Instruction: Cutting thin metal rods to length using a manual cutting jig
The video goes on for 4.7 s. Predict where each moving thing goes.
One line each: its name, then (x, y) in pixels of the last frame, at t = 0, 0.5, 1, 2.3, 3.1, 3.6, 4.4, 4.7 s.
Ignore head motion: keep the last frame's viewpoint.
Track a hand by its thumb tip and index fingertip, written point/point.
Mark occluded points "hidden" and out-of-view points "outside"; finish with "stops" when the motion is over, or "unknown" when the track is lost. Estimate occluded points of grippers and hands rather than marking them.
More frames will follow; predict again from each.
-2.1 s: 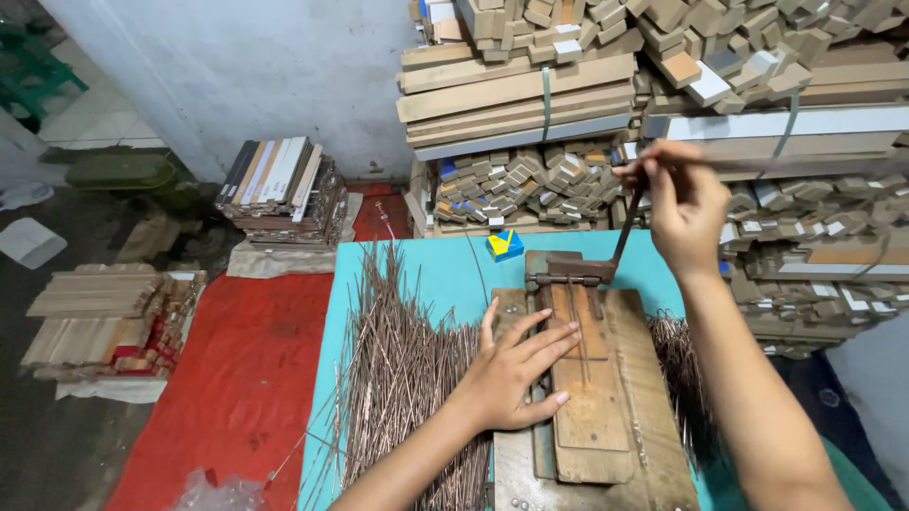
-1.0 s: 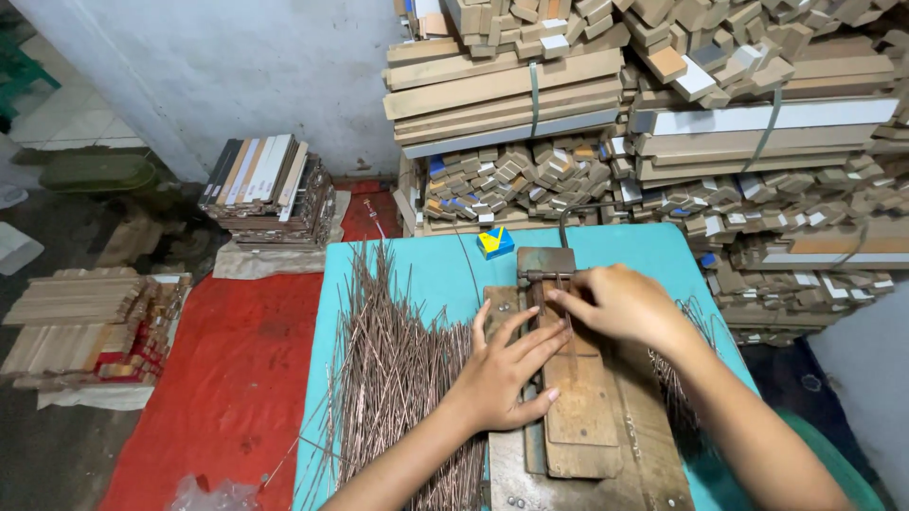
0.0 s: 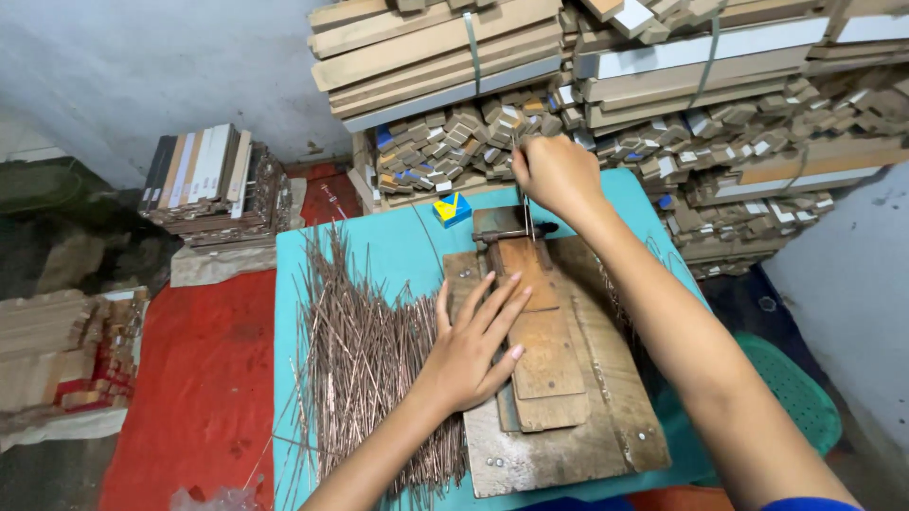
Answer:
small bunch of thin copper rods: (524, 199) (678, 271) (651, 313) hidden hidden hidden hidden hidden
small bunch of thin copper rods: hidden hidden hidden hidden (392, 313) (396, 264) (567, 219) (556, 229)
left hand: (518, 350)/(530, 290) (495, 382)/(493, 316) (432, 409)/(406, 351) (405, 366)/(402, 365) (398, 329)/(393, 337) (410, 281)/(402, 284) (555, 255)/(544, 247) (547, 265)/(541, 253)
right hand: (517, 156)/(531, 170) (671, 244)/(682, 277) (647, 308)/(661, 322) (560, 358)/(560, 368) (554, 356)/(559, 366) (549, 314)/(534, 312) (557, 227)/(556, 229) (551, 231)/(550, 233)

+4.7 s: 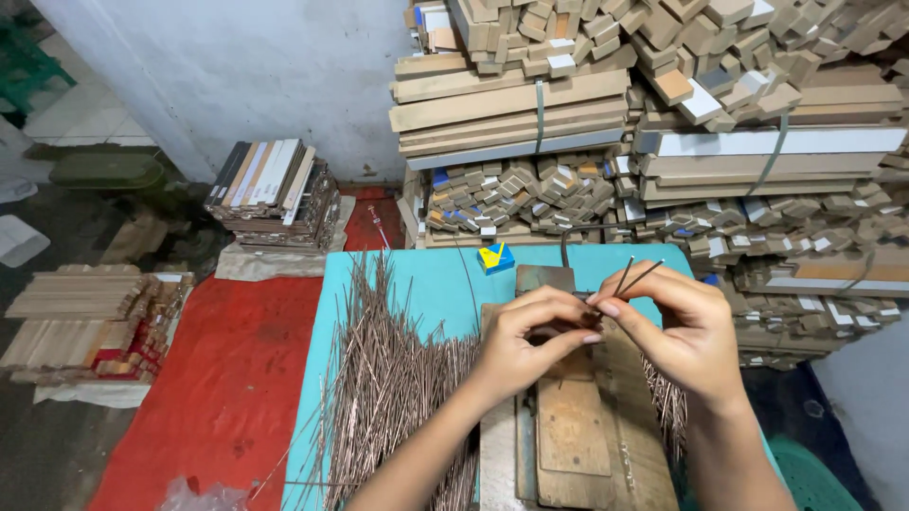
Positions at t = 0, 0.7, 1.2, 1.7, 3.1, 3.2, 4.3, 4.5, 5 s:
small bunch of thin copper rods: (608, 299) (600, 303) (583, 302) (580, 303) (580, 295) (580, 295) (598, 297) (599, 299) (601, 274)
left hand: (593, 332)/(589, 319) (576, 361)/(582, 346) (573, 358)/(583, 340) (569, 352)/(579, 329) (571, 354)/(578, 338) (570, 354)/(578, 339) (573, 366)/(576, 349) (573, 369)/(577, 349) (555, 369)/(566, 338)
right hand: (604, 301)/(602, 303) (597, 298)/(593, 300) (593, 290)/(594, 276) (584, 288)/(585, 275) (569, 291)/(568, 277) (571, 296)/(568, 279) (585, 324)/(586, 320) (588, 323)/(590, 321) (609, 257)/(611, 252)

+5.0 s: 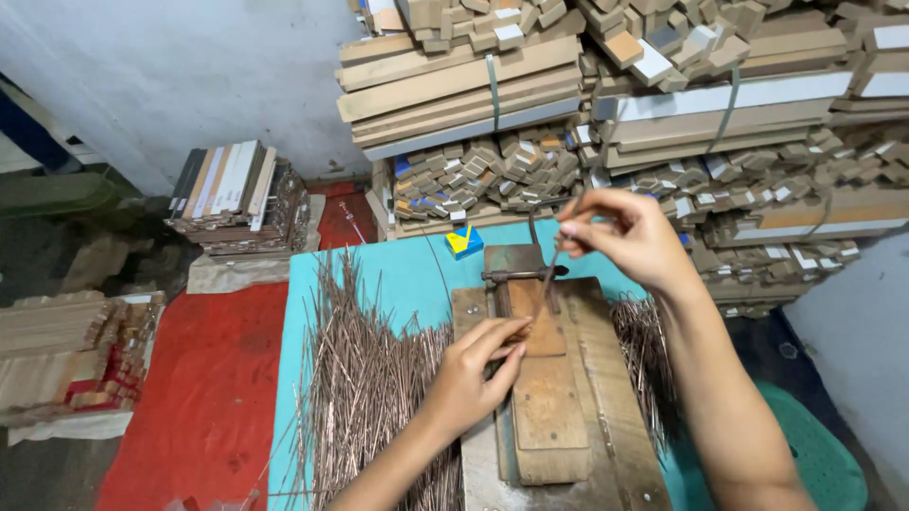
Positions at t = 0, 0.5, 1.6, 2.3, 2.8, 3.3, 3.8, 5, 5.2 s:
bent metal lever handle: (533, 230) (533, 230) (533, 230) (533, 230) (529, 200) (537, 154) (573, 186) (618, 287) (582, 217)
small bunch of thin copper rods: (560, 248) (540, 184) (518, 272) (512, 275) (510, 266) (513, 269) (519, 299) (520, 327) (522, 321)
left hand: (522, 352)/(530, 319) (521, 358)/(529, 328) (522, 368)/(539, 330) (528, 388)/(540, 329) stops
right hand: (566, 230)/(567, 225) (536, 194)/(532, 188) (505, 241)/(509, 256) (545, 221)/(561, 239) (522, 197)/(540, 199) (529, 167)/(536, 155) (552, 182)/(591, 133) (572, 299)/(622, 280) (554, 229)/(606, 190)

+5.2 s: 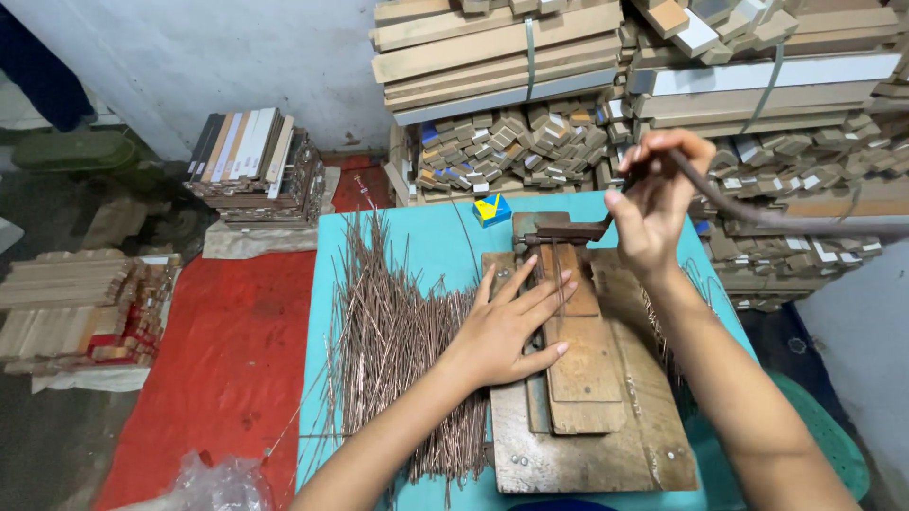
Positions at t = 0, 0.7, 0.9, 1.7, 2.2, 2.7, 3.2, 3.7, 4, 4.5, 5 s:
bent metal lever handle: (646, 165) (564, 174) (559, 199) stops
small bunch of thin copper rods: (560, 281) (559, 280) (556, 279) (556, 238) (728, 300) (687, 337) hidden hidden hidden hidden hidden
left hand: (563, 349)/(576, 284) (561, 352)/(572, 290) (560, 353)/(572, 288) (552, 352)/(551, 282) (485, 377)/(480, 322) (533, 389)/(523, 336) (555, 373)/(532, 323) (596, 388)/(557, 324) (599, 388)/(557, 325) (436, 354)/(404, 311) (405, 353)/(404, 345)
right hand: (607, 183)/(663, 146) (551, 178)/(562, 177) (557, 199)/(557, 203) (552, 196)/(567, 203) (730, 274)/(744, 310) (682, 333)/(686, 347) (690, 310)/(692, 314) (597, 360)/(582, 307) (598, 371)/(585, 312) (629, 361)/(609, 314) (617, 372)/(615, 316)

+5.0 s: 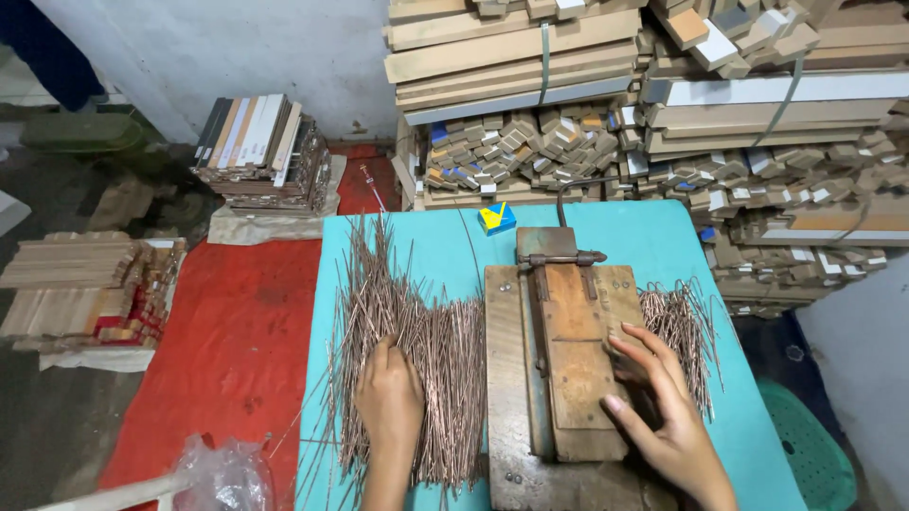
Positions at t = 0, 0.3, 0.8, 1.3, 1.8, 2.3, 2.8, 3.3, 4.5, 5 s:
small bunch of thin copper rods: hidden hidden (381, 344) (372, 318) (506, 304) (582, 285) (590, 289) (606, 269) (565, 160) (554, 181)
left hand: (404, 360)/(403, 352) (414, 362)/(410, 358) (393, 349)/(392, 348) (373, 332)/(370, 332) (506, 313)/(505, 306) (587, 309)/(580, 289) (595, 303)/(600, 291) (596, 292)/(605, 283) (574, 143)/(568, 132) (562, 161)/(556, 153)
right hand: (611, 398)/(612, 342) (609, 407)/(615, 351) (604, 407)/(609, 353) (606, 390)/(597, 346) (528, 381)/(520, 339) (558, 348)/(553, 338) (559, 344)/(558, 337) (566, 336)/(571, 317) (561, 181)/(564, 159) (553, 195)/(554, 179)

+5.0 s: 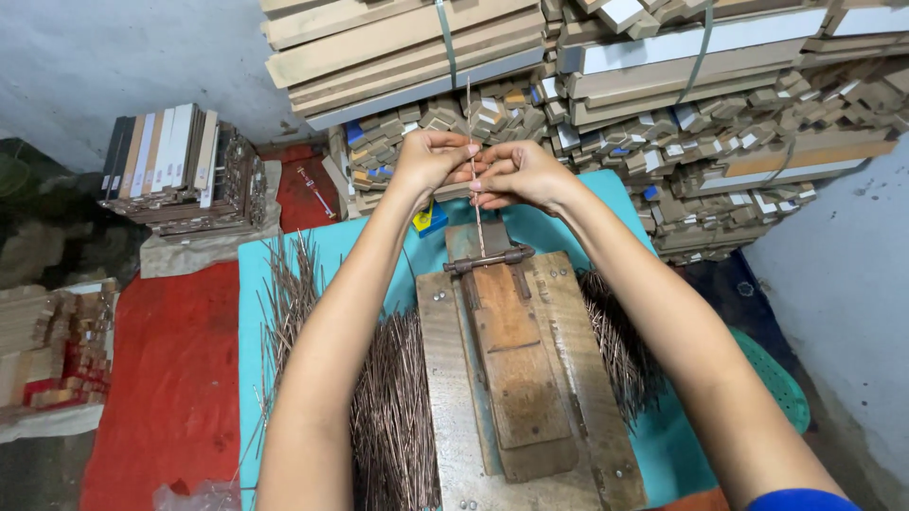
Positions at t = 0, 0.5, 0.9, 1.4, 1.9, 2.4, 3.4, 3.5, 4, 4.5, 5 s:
bent metal lever handle: (497, 212) (497, 212) (497, 212) (497, 212) (497, 212) (497, 212) (504, 78) (529, 69) (610, 292) (608, 270) (509, 97)
small bunch of thin copper rods: (473, 170) (481, 214) (484, 236) (484, 246) (488, 244) (488, 241) (485, 240) (490, 241) (504, 302) stops
left hand: (479, 148)/(473, 139) (485, 194)/(479, 186) (487, 211)/(481, 207) (487, 218)/(483, 209) (495, 354)/(512, 290) (501, 360)/(506, 290) (502, 357)/(509, 289) (501, 357)/(512, 291) (502, 359)/(514, 306) stops
right hand: (472, 188)/(472, 169) (483, 231)/(476, 202) (492, 229)/(484, 215) (509, 327)/(492, 313) (521, 343)/(504, 315) (607, 261)/(553, 265) (478, 66)/(485, 53) (497, 72)/(510, 41) (584, 367)/(587, 340) (571, 335)/(581, 307) (494, 90)/(534, 35)

